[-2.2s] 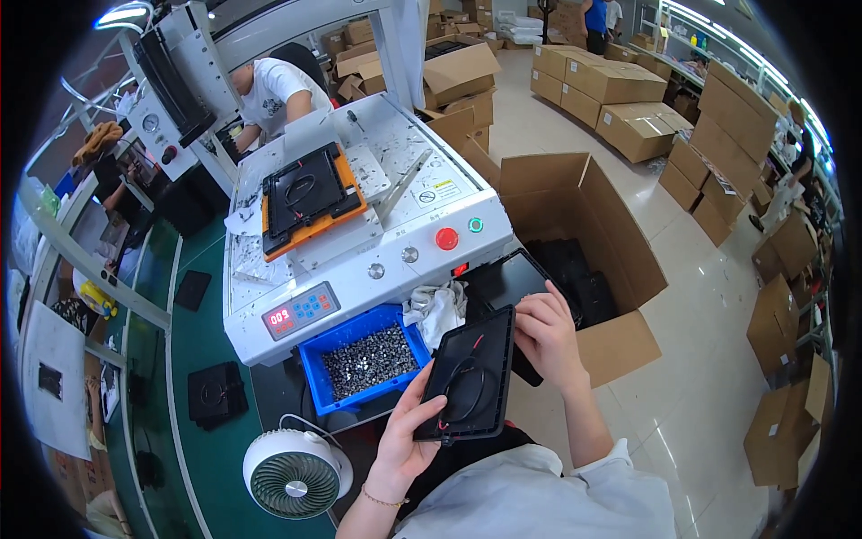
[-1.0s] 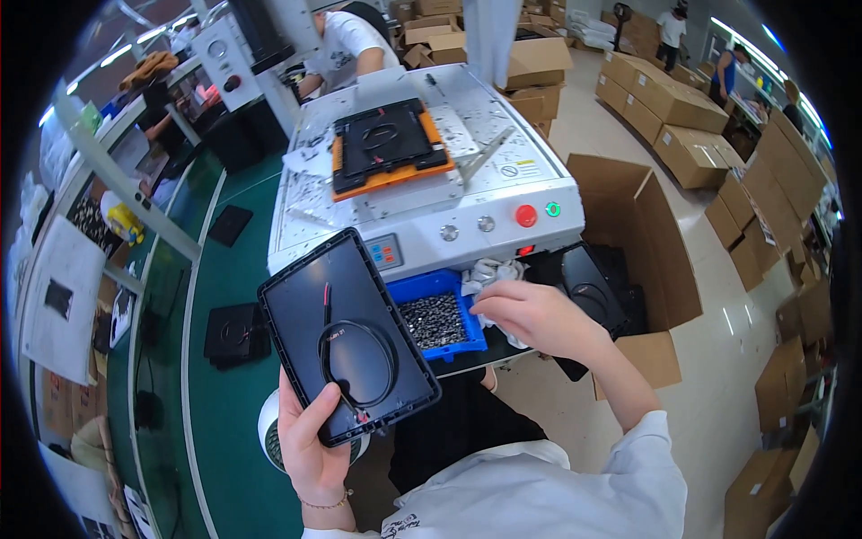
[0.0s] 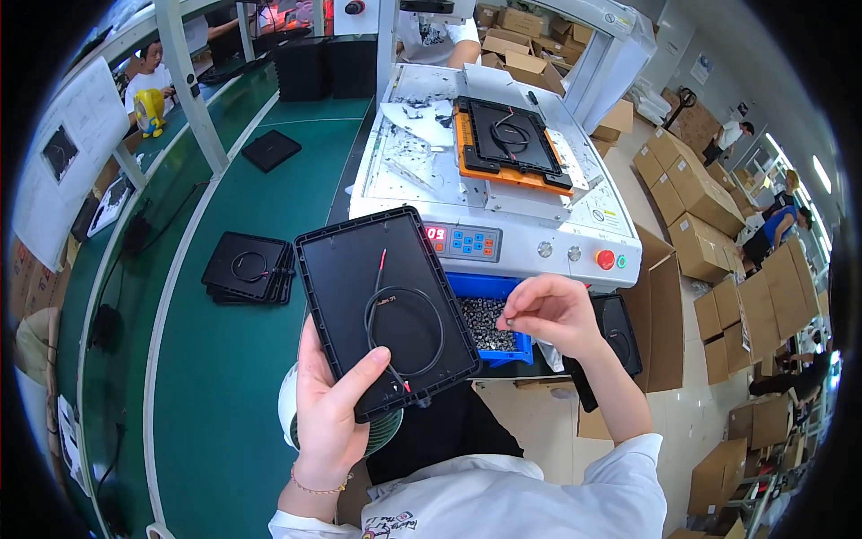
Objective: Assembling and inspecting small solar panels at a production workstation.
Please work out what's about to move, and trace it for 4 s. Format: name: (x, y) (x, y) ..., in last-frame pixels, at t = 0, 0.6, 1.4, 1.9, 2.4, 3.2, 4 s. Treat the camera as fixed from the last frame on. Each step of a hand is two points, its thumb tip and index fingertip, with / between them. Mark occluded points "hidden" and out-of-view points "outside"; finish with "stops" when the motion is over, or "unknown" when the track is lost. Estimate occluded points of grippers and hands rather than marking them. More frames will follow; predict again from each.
black solar panel with cable: (385, 313) (416, 318) (420, 317) (453, 330) (471, 327) (640, 274) (510, 141)
black solar panel with cable: (512, 137) (512, 137) (512, 137) (512, 137) (512, 137) (511, 131) (362, 133)
small metal nut: (509, 322) (462, 399) hidden hidden hidden hidden hidden
left hand: (386, 352)/(346, 294) (427, 361)/(381, 300) (428, 353)/(387, 300) (444, 357)/(410, 315) (428, 348)/(441, 317) (552, 158)/(470, 103) (419, 126)/(317, 112)
right hand: (513, 328)/(517, 312) (477, 402)/(471, 392) (474, 359)/(479, 282) (480, 378)/(488, 264) (464, 410)/(496, 283) (611, 315)/(653, 247) (460, 133)/(524, 114)

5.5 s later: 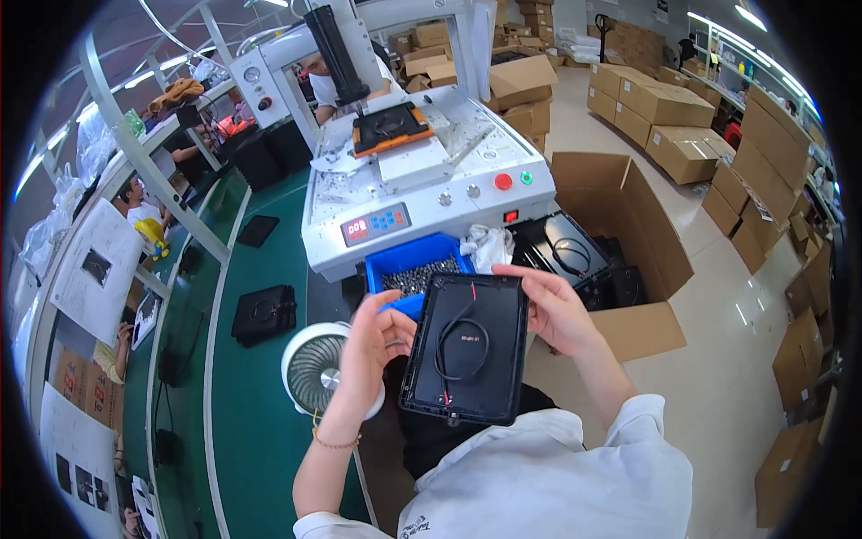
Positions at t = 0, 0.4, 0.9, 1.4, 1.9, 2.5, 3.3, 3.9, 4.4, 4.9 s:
black solar panel with cable: (466, 348) (463, 364) (458, 355) (325, 303) (382, 273) (424, 264) (387, 308) outside hidden hidden
left hand: (379, 296)/(402, 294) (381, 329)/(486, 316) (408, 329)/(489, 319) (260, 310)/(315, 246) (346, 294)/(394, 229) (389, 281)/(434, 230) (364, 339)/(387, 270) outside (206, 508)/(207, 497) (464, 305)/(470, 278)
right hand: (523, 276)/(492, 268) (504, 286)/(482, 275) (512, 335)/(502, 327) (518, 377)/(514, 365) (468, 340)/(463, 340) (481, 335)/(480, 339) (465, 358)/(454, 349) (450, 371)/(433, 368) (542, 298)/(563, 232) (551, 278)/(572, 225)

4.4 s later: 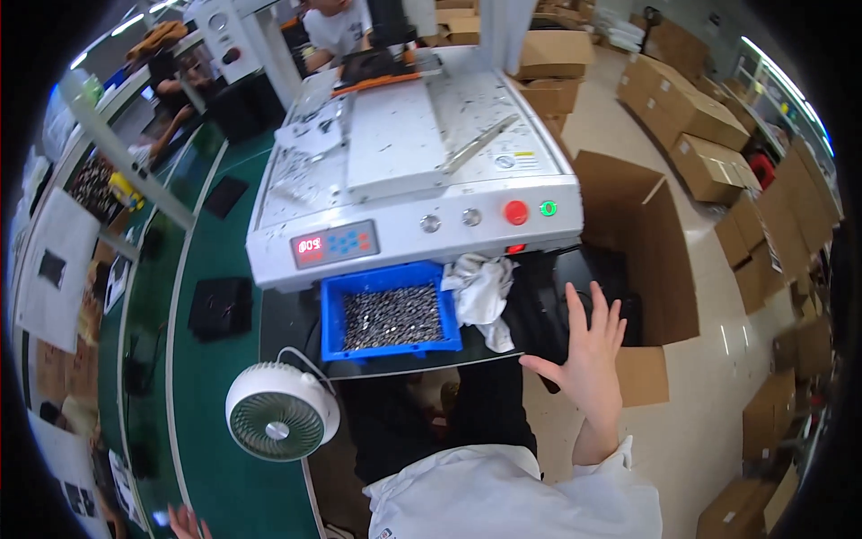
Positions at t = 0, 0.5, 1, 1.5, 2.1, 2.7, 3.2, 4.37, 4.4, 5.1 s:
black solar panel with cable: (377, 65) (377, 65) (377, 65) (377, 65) (377, 65) (377, 65) (377, 65) (377, 65) (377, 65) (371, 95)
black solar panel with cable: (559, 296) (551, 299) (321, 327) (244, 335) (274, 337) (279, 341) (290, 330) (438, 287) (444, 285) (557, 257)
small metal nut: hidden hidden hidden hidden (370, 352) (345, 398) hidden hidden hidden hidden
left hand: (175, 528)/(175, 510) (424, 389)/(437, 349) (332, 348)/(317, 312) (237, 356)/(231, 325) (291, 359)/(274, 325) (302, 362)/(285, 328) (329, 362)/(305, 317) (319, 152)/(310, 130) (324, 144)/(314, 124) (383, 91)/(330, 99)
right hand: (524, 358)/(569, 286) (540, 335)/(582, 274) (448, 310)/(435, 287) (394, 329)/(389, 321) (381, 357)/(361, 344) (359, 399)/(344, 388) (340, 412)/(324, 284) (446, 356)/(467, 235) (451, 356)/(474, 235) (546, 330)/(585, 223)

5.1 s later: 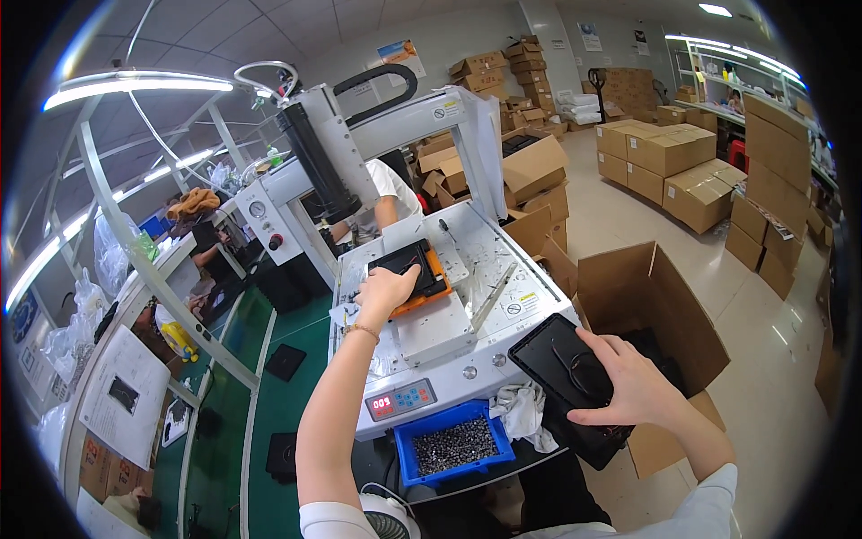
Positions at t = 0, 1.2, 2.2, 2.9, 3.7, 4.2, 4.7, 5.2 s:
black solar panel with cable: (407, 272) (308, 347) (412, 430) (453, 496) (375, 482) (393, 476) (412, 477) (423, 477)
black solar panel with cable: (566, 367) (415, 297) (394, 267) stops
left hand: (416, 267)/(374, 276) (337, 336)/(281, 323) (442, 450)/(376, 384) (382, 471)/(478, 458) (328, 491)/(384, 438) (344, 502)/(389, 432) (370, 510)/(410, 435) (377, 508)/(417, 437)
right hand: (574, 419)/(585, 332) (381, 317)/(420, 263) (527, 383)/(538, 341) (500, 419)/(472, 411) (527, 524)/(529, 511) (480, 517)/(473, 504) (480, 508)/(490, 509) (482, 504)/(480, 499)

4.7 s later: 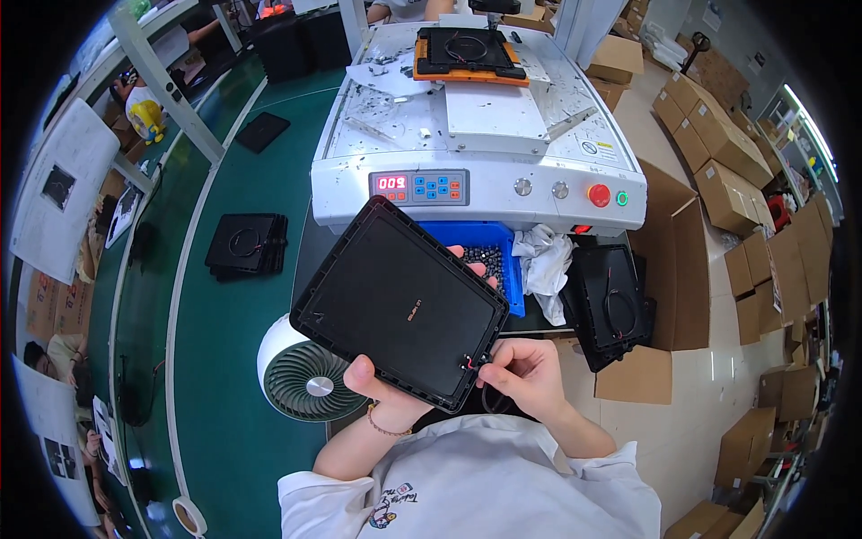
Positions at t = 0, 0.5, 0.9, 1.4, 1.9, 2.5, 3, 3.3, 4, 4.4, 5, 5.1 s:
black solar panel with cable: (400, 303) (410, 307) (405, 306) (223, 486) outside hidden hidden hidden hidden hidden hidden hidden
black solar panel with cable: (609, 302) (609, 302) (609, 302) (609, 302) (609, 302) (604, 300) (482, 294) (294, 258) (281, 260) (303, 263) (348, 272) (348, 272)
small metal nut: hidden hidden hidden hidden hidden hidden hidden hidden hidden (462, 280) (426, 345) (426, 344)
left hand: (351, 352)/(428, 240) (357, 348)/(431, 247) (345, 364)/(420, 240) (193, 517)/(194, 487) outside (249, 400)/(261, 370) (491, 331)/(461, 275) (279, 290)/(267, 255) (267, 281)/(259, 246) (291, 283)/(281, 250) (366, 301)/(335, 256) (365, 300)/(336, 257)
right hand: (480, 373)/(488, 378) (481, 367)/(480, 359) (479, 373)/(472, 360) (530, 382)/(520, 361) (520, 369)/(522, 336) (587, 333)/(623, 274) (532, 376)/(568, 284) (462, 283)/(442, 270) (440, 284)/(437, 274) (465, 287)/(460, 274) (437, 352)/(425, 331) (439, 347)/(426, 329)

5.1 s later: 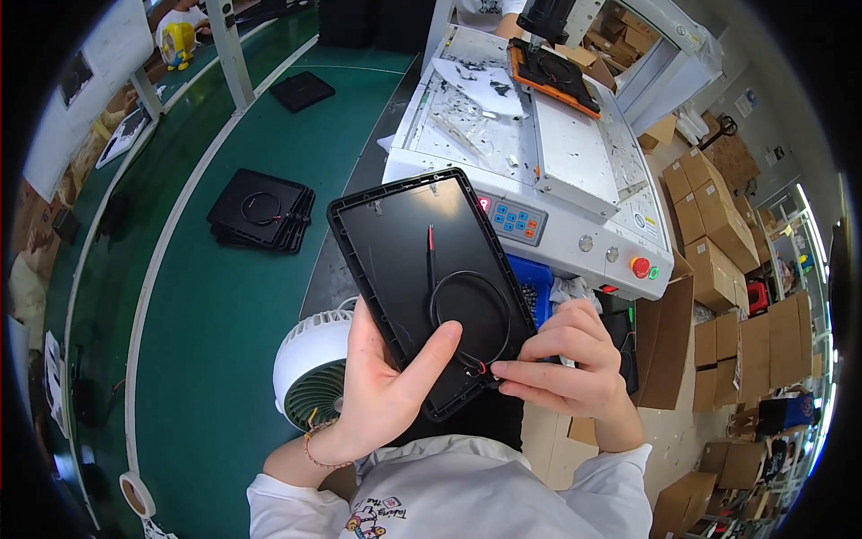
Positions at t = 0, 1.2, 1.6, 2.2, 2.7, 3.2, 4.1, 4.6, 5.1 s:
black solar panel with cable: (554, 75) (554, 75) (554, 75) (554, 75) (557, 118) (561, 75) (391, 113) (414, 155) (535, 253)
black solar panel with cable: (434, 291) (443, 298) (457, 286) (641, 243) (696, 281) (685, 228) (571, 122) (607, 120) (607, 120)
left hand: (450, 328)/(420, 269) (456, 327)/(429, 272) (436, 320)/(438, 270) (471, 158)/(431, 108) (576, 127)/(518, 89) (614, 87)/(525, 31) (447, 144)/(356, 52) (455, 203)/(382, 83) (539, 311)/(511, 162)
right hand: (501, 384)/(505, 369) (520, 368)/(521, 352) (463, 380)/(511, 233) (601, 311)/(639, 234) (657, 319)/(694, 266) (641, 244)/(683, 215) (516, 113)/(579, 111) (627, 258)/(653, 225) (629, 300)/(650, 280)

